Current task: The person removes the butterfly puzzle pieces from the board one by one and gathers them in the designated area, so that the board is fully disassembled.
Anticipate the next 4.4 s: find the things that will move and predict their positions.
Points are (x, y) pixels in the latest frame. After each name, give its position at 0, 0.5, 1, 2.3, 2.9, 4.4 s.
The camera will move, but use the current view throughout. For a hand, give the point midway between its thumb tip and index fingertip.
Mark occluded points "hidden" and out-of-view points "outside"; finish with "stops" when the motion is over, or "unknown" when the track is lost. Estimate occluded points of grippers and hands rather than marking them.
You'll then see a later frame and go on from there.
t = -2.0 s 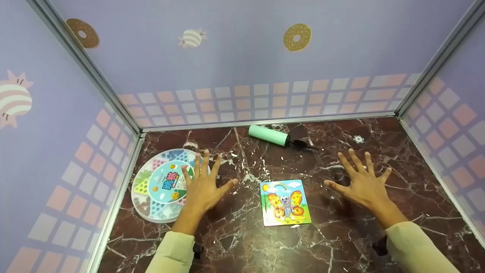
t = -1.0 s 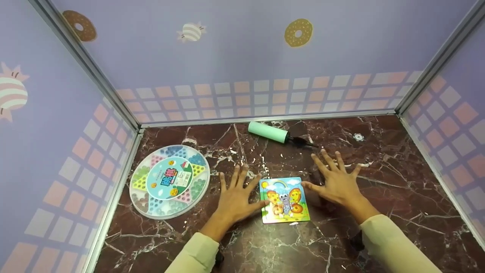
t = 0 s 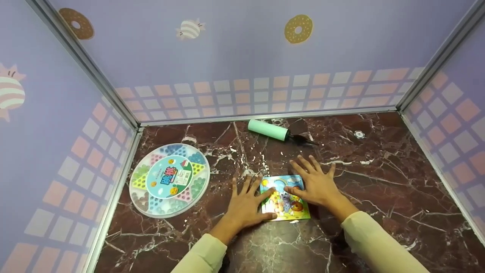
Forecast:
right hand: (285, 171) (281, 174) (275, 178) (265, 177) stops

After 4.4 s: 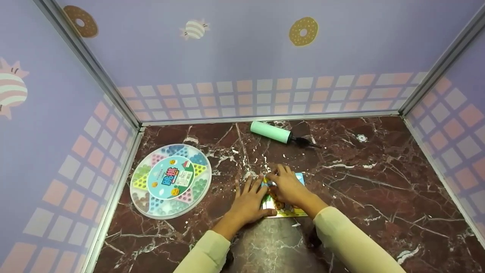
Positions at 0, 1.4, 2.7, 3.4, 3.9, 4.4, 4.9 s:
puzzle piece with yellow sun: (268, 181) (268, 181) (285, 181) (299, 180) (310, 177) stops
right hand: (264, 179) (263, 181) (277, 183) (294, 180) (306, 179) (310, 180) (312, 178)

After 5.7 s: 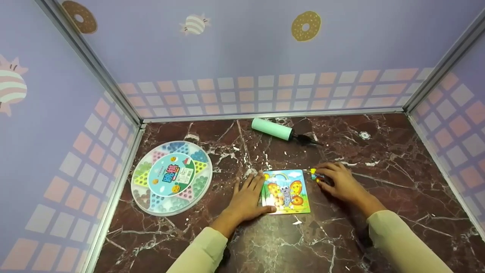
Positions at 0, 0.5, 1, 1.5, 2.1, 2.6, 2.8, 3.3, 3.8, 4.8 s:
right hand: (313, 173) (313, 173) (312, 173) (302, 172) (284, 176) (276, 178) stops

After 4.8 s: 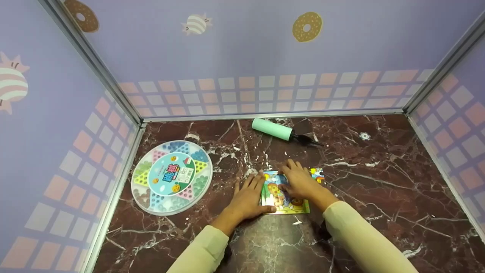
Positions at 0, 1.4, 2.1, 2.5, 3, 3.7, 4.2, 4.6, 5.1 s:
blue puzzle piece with rainbow: (281, 179) (280, 179) (281, 180) (283, 180) (290, 178) (304, 176) (322, 176) (331, 175) (334, 175)
right hand: (276, 177) (273, 176) (273, 177) (276, 177) (283, 176) (296, 174) (315, 173) (326, 171) (330, 171)

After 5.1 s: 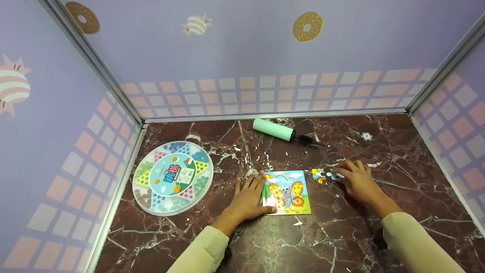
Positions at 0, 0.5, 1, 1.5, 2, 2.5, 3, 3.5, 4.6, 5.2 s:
right hand: (331, 172) (330, 172) (329, 172) (329, 171) (319, 170) (302, 173) (294, 176) (291, 176) stops

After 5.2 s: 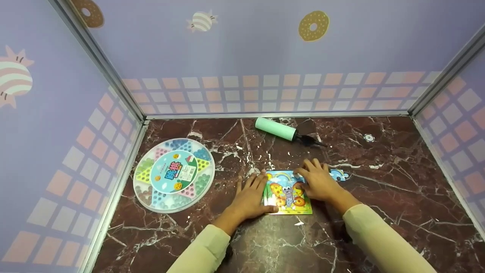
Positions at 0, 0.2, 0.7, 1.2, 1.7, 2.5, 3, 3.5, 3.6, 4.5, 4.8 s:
puzzle piece with cloud and wing tip: (299, 179) (299, 179) (299, 179) (299, 179) (299, 179) (304, 180) (308, 180) (315, 176) (318, 176) (338, 174) (347, 176)
right hand: (290, 177) (291, 177) (291, 177) (289, 177) (289, 178) (295, 183) (304, 181) (314, 181) (317, 180) (336, 177) (341, 176)

